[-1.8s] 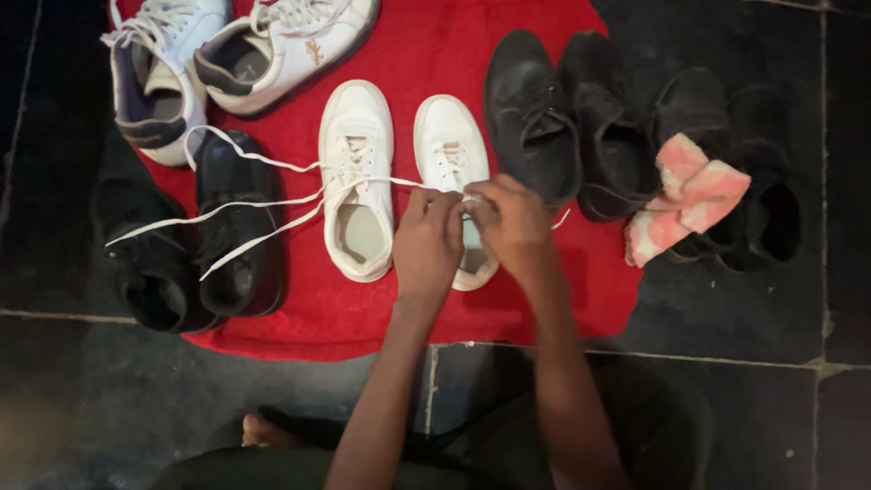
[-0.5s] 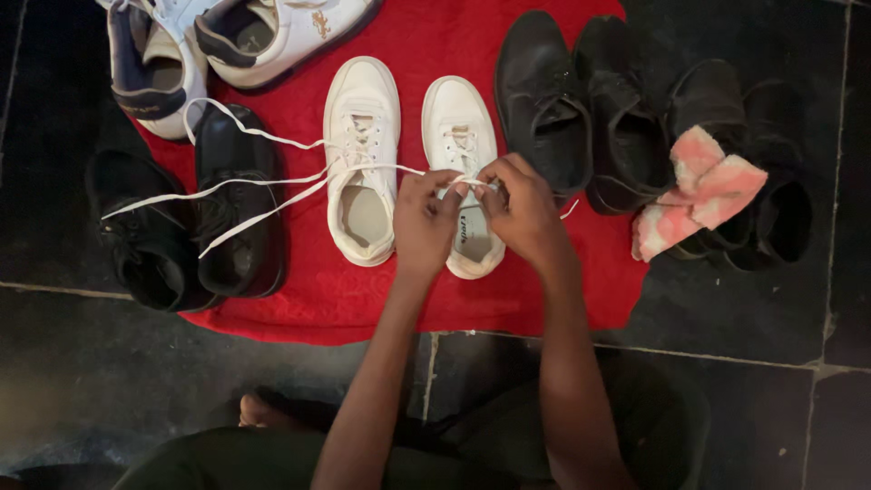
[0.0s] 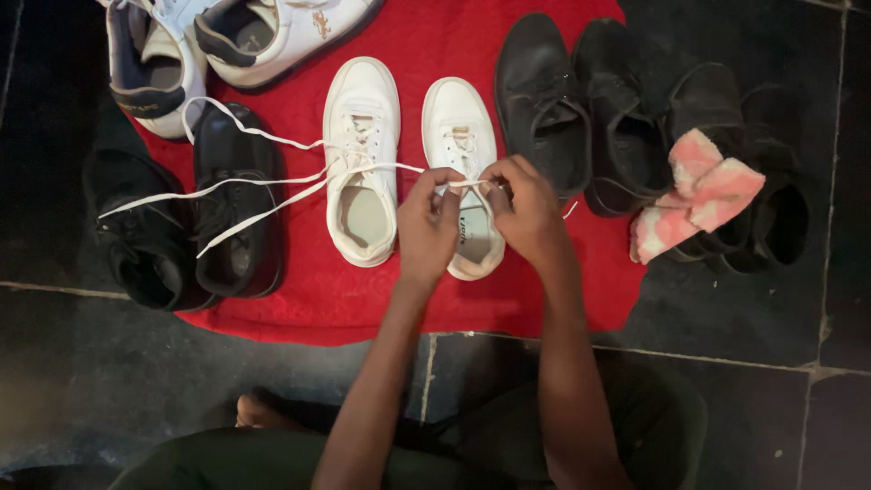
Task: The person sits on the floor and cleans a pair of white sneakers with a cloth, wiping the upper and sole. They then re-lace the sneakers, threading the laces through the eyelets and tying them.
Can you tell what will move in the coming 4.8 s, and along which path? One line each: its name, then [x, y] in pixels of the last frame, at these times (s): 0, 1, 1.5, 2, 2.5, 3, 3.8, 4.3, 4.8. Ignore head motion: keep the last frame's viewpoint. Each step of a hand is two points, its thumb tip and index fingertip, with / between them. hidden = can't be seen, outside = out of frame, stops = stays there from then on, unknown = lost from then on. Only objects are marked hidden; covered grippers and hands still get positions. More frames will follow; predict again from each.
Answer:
white shoelace: [464, 181] [463, 181] [468, 177] [468, 173] [462, 166] [447, 177] [451, 184] [447, 183] [422, 181]
left hand: [458, 193]/[454, 179] [264, 220]/[244, 202] [463, 197]/[467, 176] [450, 196]/[459, 188] [446, 190]/[458, 180] [376, 153]/[400, 170] [214, 175]/[235, 180] [460, 222]/[461, 205] [329, 214]/[286, 189]
right hand: [491, 186]/[486, 175] [742, 185]/[768, 170] [485, 206]/[493, 176] [477, 221]/[488, 169] [477, 225]/[493, 171] [481, 221]/[496, 173] [486, 219]/[497, 169] [481, 222]/[493, 173] [476, 219]/[492, 166]

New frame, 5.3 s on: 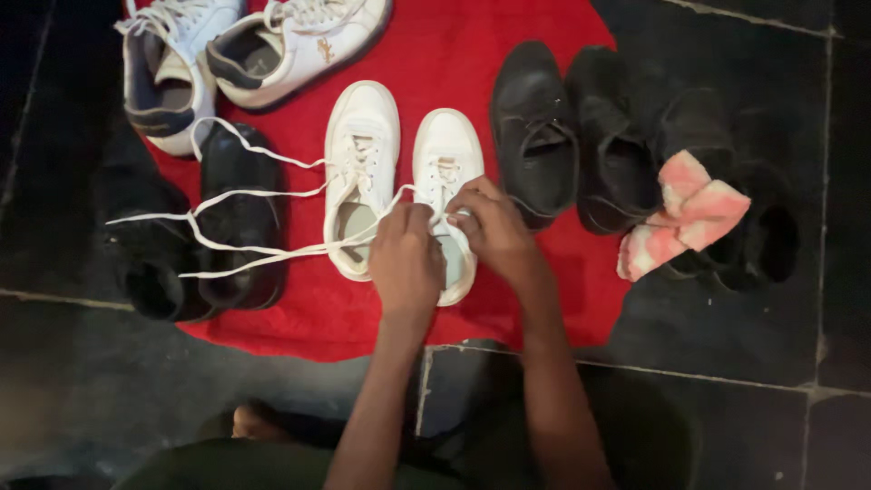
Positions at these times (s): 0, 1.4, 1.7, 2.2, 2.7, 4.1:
white shoelace: [438, 188] [444, 185] [449, 194] [447, 187] [472, 195] [461, 193]
left hand: [428, 236]/[430, 218] [421, 227]/[422, 213] [424, 224]/[422, 212] [424, 222]/[420, 213] [427, 223]/[416, 211] [439, 220]/[429, 221]
right hand: [455, 219]/[452, 207] [432, 223]/[454, 193] [439, 227]/[454, 206] [447, 219]/[450, 188] [600, 154]/[596, 155] [468, 194]/[467, 187]

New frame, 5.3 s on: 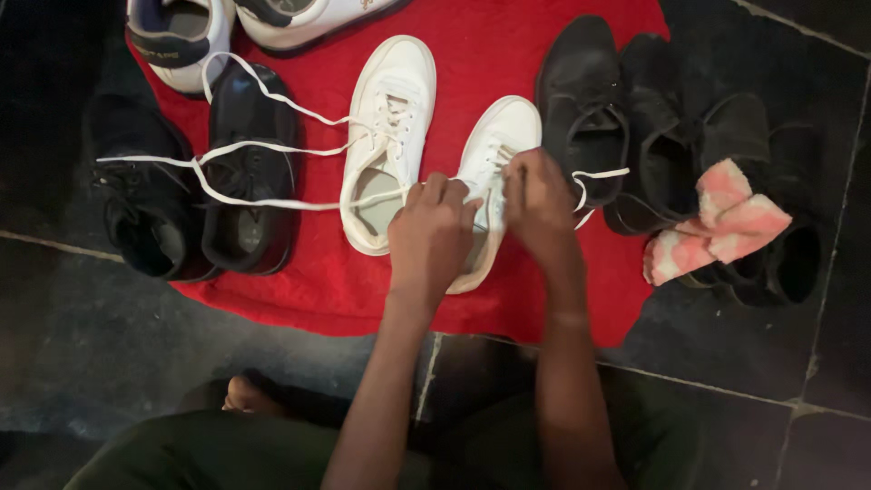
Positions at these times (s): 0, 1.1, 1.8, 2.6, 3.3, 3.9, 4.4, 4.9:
white shoelace: [495, 174] [505, 189] [504, 191] [504, 172] [522, 183] [538, 170] [505, 168] [518, 156]
right hand: [513, 168]/[516, 168] [555, 167]/[556, 162] [527, 184]/[547, 193] [500, 181]/[519, 197] [573, 172]/[573, 182] [647, 154]/[648, 165] [503, 169]/[499, 157] [527, 147]/[531, 146]

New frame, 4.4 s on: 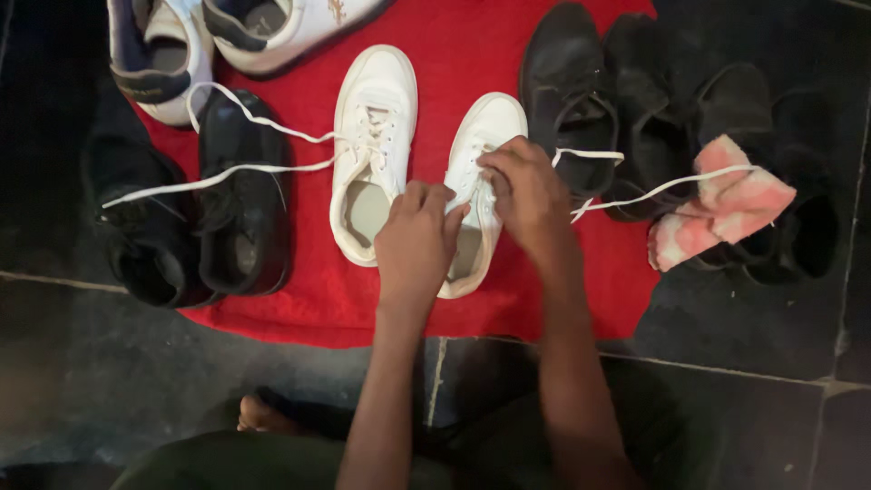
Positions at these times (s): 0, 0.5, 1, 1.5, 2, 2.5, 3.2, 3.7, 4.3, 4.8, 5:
white shoelace: [490, 166] [503, 152] [488, 152] [484, 163] [495, 161] [496, 160] [488, 162] [484, 162] [483, 150] [465, 157] [468, 157]
left hand: [464, 209]/[450, 201] [467, 218]/[455, 207] [477, 160]/[472, 162] [472, 172]/[457, 165] [466, 153]/[454, 153] [477, 184]/[464, 175] [426, 124]/[424, 140] [471, 156]/[453, 161] [454, 131]/[416, 135] [447, 159]/[444, 163] [447, 152]/[437, 161]
right hand: [488, 168]/[483, 155] [511, 142]/[516, 140] [484, 211]/[513, 197] [469, 234]/[496, 216] [468, 236]/[494, 215] [468, 235]/[496, 215] [465, 236]/[494, 216] [469, 233]/[495, 217] [466, 229]/[490, 212] stops

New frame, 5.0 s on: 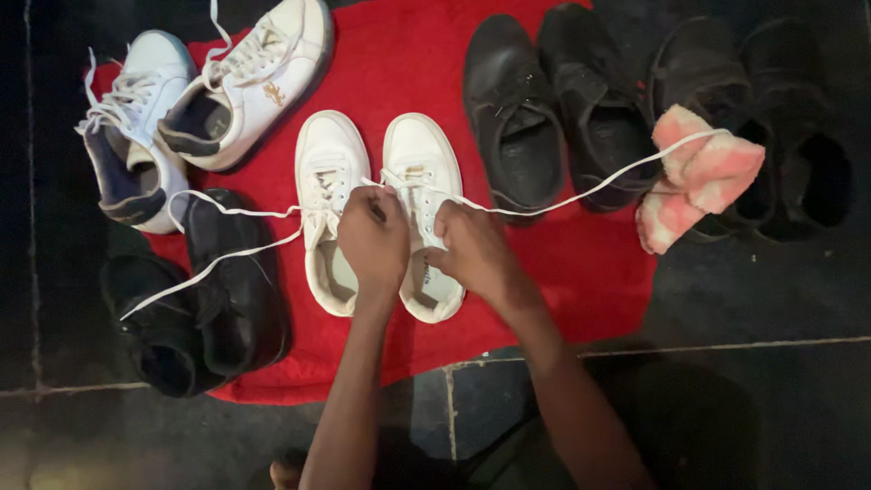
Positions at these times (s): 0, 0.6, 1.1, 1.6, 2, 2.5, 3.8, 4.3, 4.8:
white shoelace: [410, 185] [402, 175] [420, 180] [410, 182] [411, 200] [421, 196] [430, 203] [420, 198] [451, 260]
left hand: [385, 188]/[383, 197] [286, 156]/[287, 160] [415, 198]/[400, 173] [396, 201]/[406, 184] [382, 231]/[388, 223] [403, 175]/[398, 172] [477, 288]/[452, 238] [479, 290]/[460, 240] [475, 283]/[459, 240]
right hand: [425, 254]/[438, 230] [444, 225]/[442, 190] [433, 209]/[442, 170] [438, 224]/[430, 218] [452, 200]/[441, 179] [464, 208]/[450, 199] [425, 185]/[427, 177] [508, 210]/[511, 192] [496, 231]/[522, 187]

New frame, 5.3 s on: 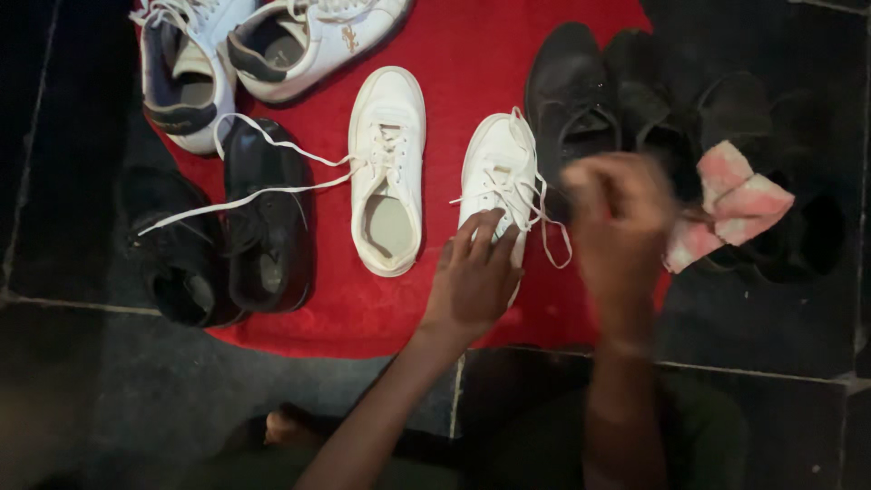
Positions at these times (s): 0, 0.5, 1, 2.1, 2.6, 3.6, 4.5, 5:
white shoelace: [527, 191] [508, 182] [517, 166] [534, 161] [532, 155] [519, 154] [522, 149] [526, 144]
left hand: [517, 272]/[513, 228] [518, 271]/[514, 229] [520, 271]/[513, 226] [518, 275]/[514, 228] [521, 277]/[517, 227] [518, 279]/[511, 240] [497, 279]/[507, 238] [495, 277]/[502, 215]
right hand: [576, 172]/[582, 171] [511, 177]/[505, 179] [545, 158]/[549, 140] [595, 138]/[594, 140] [535, 195]/[536, 197] [500, 198]/[515, 206] [520, 190]/[530, 177] [519, 201]/[519, 183]

